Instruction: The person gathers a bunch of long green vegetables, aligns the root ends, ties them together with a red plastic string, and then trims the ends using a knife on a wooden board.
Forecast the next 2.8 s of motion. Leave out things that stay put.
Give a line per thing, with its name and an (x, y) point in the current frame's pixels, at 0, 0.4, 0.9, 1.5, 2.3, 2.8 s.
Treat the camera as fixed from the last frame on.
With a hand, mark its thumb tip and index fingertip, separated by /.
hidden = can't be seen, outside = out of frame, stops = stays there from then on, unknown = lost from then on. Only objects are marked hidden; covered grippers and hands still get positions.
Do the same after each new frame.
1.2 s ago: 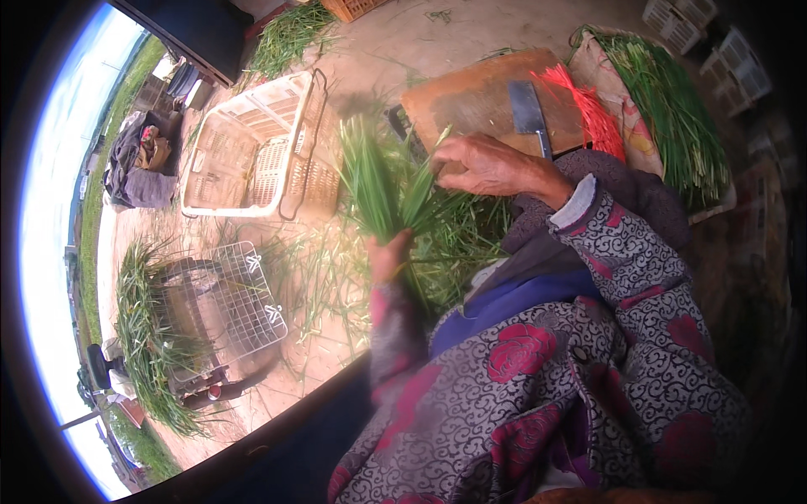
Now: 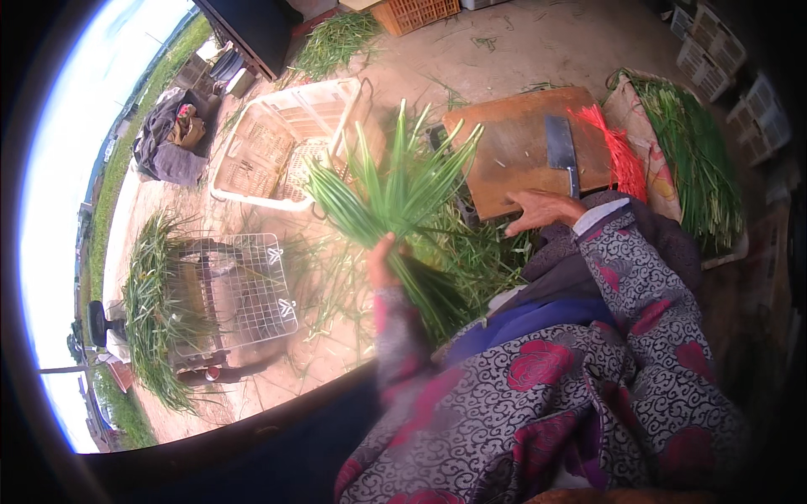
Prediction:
bunch of long green vegetables: (388, 224) (423, 222) (398, 233) (461, 207) (486, 208) (483, 198)
left hand: (390, 235)/(389, 232) (431, 242)/(430, 231) (414, 250)/(411, 242) (472, 240)/(454, 218) (486, 233)/(481, 217) (438, 272)/(425, 265)
right hand: (512, 227)/(504, 207) (455, 129)/(446, 130) (468, 180)/(469, 179) (480, 140)/(470, 145) (470, 158)/(466, 146) (477, 141)/(476, 137)

